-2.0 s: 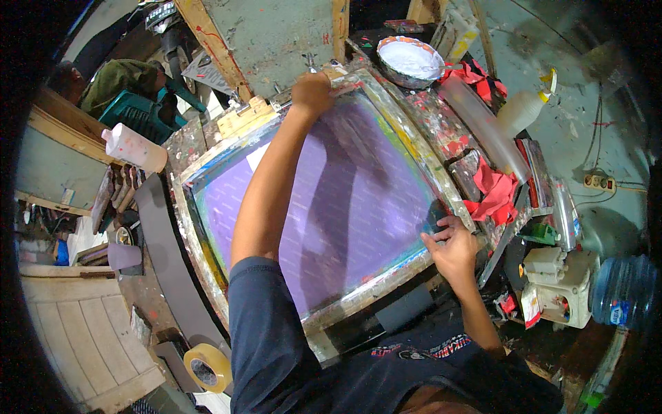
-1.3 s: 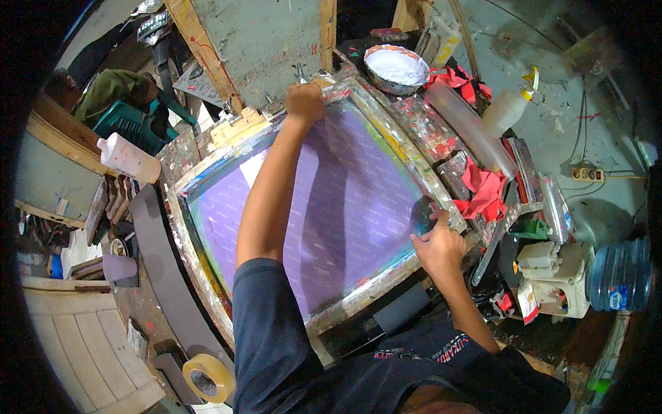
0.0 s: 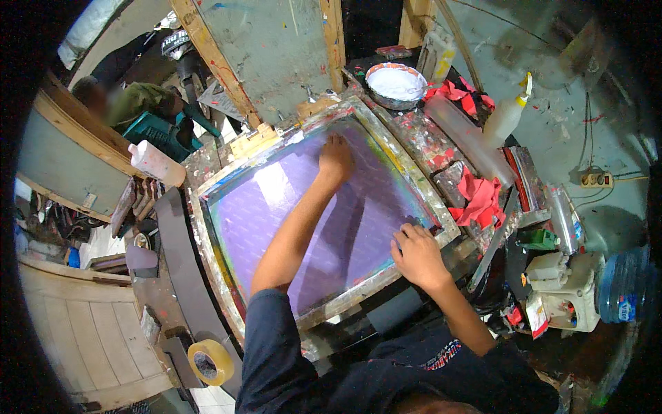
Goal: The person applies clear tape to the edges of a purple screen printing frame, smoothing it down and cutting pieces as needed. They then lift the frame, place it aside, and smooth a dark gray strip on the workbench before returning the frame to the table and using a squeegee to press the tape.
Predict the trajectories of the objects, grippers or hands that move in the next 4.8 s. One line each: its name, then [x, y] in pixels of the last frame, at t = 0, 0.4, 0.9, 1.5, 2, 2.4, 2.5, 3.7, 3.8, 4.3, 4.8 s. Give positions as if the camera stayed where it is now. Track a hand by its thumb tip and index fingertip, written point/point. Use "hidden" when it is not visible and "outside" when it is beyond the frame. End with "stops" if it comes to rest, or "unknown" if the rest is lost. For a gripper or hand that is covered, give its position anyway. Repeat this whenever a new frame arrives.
left hand: [345, 155]/[341, 138] [349, 142]/[337, 125] [334, 146]/[328, 138] [336, 136]/[324, 125] [332, 124]/[325, 112] [319, 126]/[323, 113] [319, 127]/[324, 113] [280, 204]/[262, 187] [301, 220]/[280, 200] [421, 267]/[415, 229] [420, 268]/[416, 231]
right hand: [395, 244]/[399, 239] [394, 248]/[404, 238] [392, 250]/[402, 235] [392, 250]/[401, 235] [392, 252]/[400, 237] [392, 252]/[399, 238] [393, 251]/[400, 237] [342, 132]/[334, 117] [334, 125]/[324, 110] [325, 127]/[314, 112] [328, 122]/[313, 114]

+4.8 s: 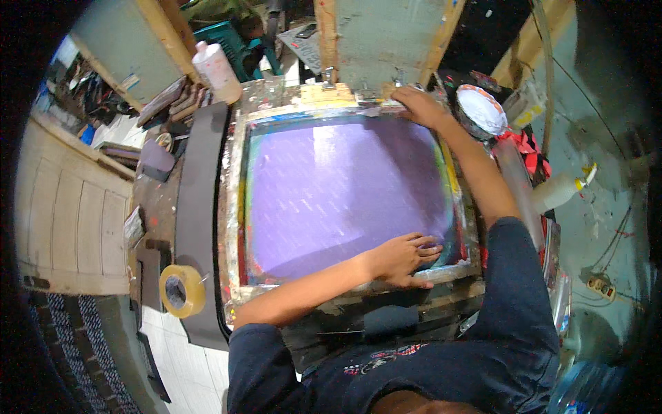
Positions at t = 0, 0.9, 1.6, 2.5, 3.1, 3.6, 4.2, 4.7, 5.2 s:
yellowish roll of clear tape: [182, 291] [182, 291] [182, 291] [184, 291] [199, 316] [275, 334] [205, 406] [189, 334] [195, 287]
strip of clear tape: hidden hidden hidden hidden hidden [386, 324] outside [439, 308] [451, 300]
left hand: [431, 288]/[440, 251] [408, 143]/[399, 124] [396, 134]/[390, 119] [206, 305]/[189, 295] [221, 360]/[196, 343] [312, 351]/[284, 314] outside [211, 378]/[206, 376] [239, 294]/[196, 269]
right hand: [403, 113]/[394, 98] [411, 142]/[414, 122] [402, 131]/[408, 121] [254, 241]/[247, 219] [265, 314]/[257, 304] [444, 315]/[442, 312] [530, 357]/[537, 347] [484, 297]/[480, 279] [485, 297]/[480, 287]

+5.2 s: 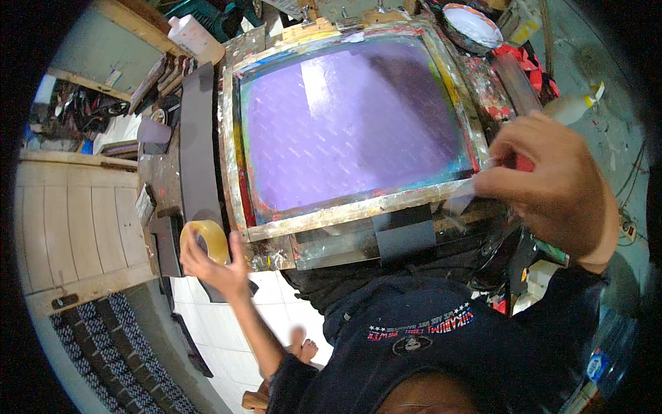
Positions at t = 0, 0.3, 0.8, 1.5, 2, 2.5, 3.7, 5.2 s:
strip of clear tape: [458, 199] [426, 182] [401, 195] [387, 179] [353, 202] [397, 194] stops
left hand: [243, 237]/[197, 221] [438, 199]/[416, 150] [344, 214]/[341, 212] [354, 209]/[340, 203] [322, 226]/[305, 216] [336, 204]/[328, 206] [347, 198]/[335, 211] [385, 220]/[382, 198]
right hand: [497, 195]/[488, 180] [463, 190]/[454, 180] [455, 182]/[457, 170] [436, 179]/[428, 147] [399, 187]/[398, 178] [453, 191]/[448, 182] [446, 181]/[450, 181] [417, 214]/[421, 191]

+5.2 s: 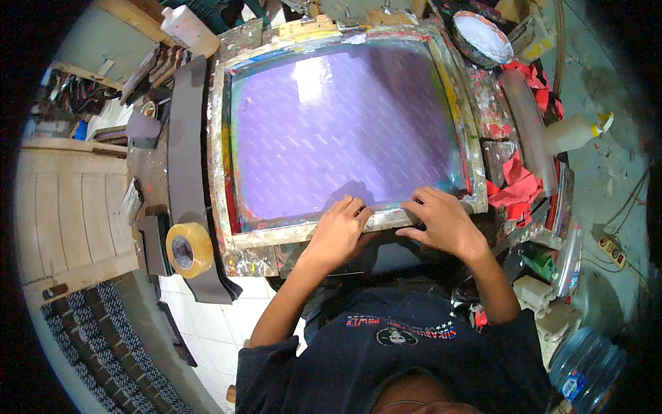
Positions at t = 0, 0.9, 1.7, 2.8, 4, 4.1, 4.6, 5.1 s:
yellowish roll of clear tape: [189, 249] [186, 248] [246, 303] outside [187, 239] stops
strip of clear tape: hidden hidden [364, 275] [438, 345] hidden hidden [373, 152] [355, 45]
left hand: [370, 236]/[369, 213] [219, 248]/[190, 245] [274, 312]/[243, 288] outside [387, 206]/[392, 186] [368, 206]/[371, 189] [309, 176]/[308, 174] [300, 61]/[297, 59]
right hand: [403, 233]/[410, 209] [216, 215]/[208, 200] [464, 258]/[461, 253] [515, 216]/[516, 213] [413, 181]/[406, 165] [413, 147]/[406, 131] [455, 135]/[460, 127] [407, 49]/[407, 39]

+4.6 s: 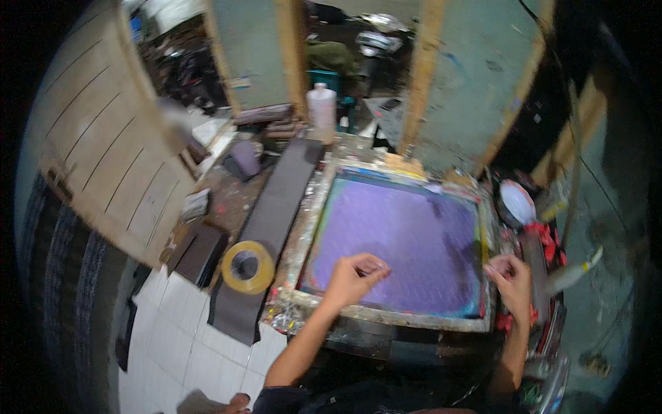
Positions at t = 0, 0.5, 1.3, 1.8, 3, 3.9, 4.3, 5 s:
strip of clear tape: [437, 271] [437, 195] [428, 198] [429, 198] [431, 195] [429, 191] [430, 191] [425, 188]
left hand: [389, 272]/[385, 272] [396, 191]/[394, 188] [395, 191]/[385, 183] [396, 191]/[387, 182] [401, 190]/[393, 174] [414, 189]/[406, 175] [404, 188]/[404, 174] [387, 182]/[403, 173]
right hand: [489, 272]/[493, 268] [469, 209]/[470, 201] [462, 208]/[467, 198] [462, 209]/[466, 199] [458, 206]/[468, 195] [447, 198]/[455, 181] [459, 200]/[461, 188] [466, 199]/[455, 188]

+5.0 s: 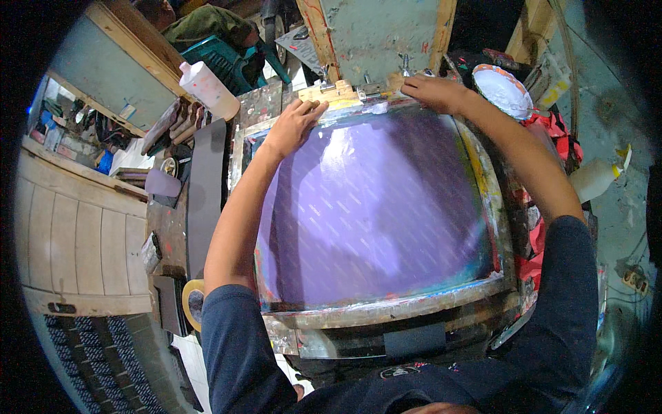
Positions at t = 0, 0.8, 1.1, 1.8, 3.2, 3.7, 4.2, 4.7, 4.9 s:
purple screen printing frame: [366, 202] [370, 211] [373, 211] [369, 277] [304, 10] outside stops
left hand: [313, 123]/[327, 102] [383, 317]/[362, 272] [381, 310]/[362, 270] [357, 298]/[325, 292] [335, 241]/[308, 220] stops
right hand: [426, 101]/[407, 92] [442, 306]/[456, 272] [446, 299]/[454, 271] [507, 244]/[546, 209] unknown

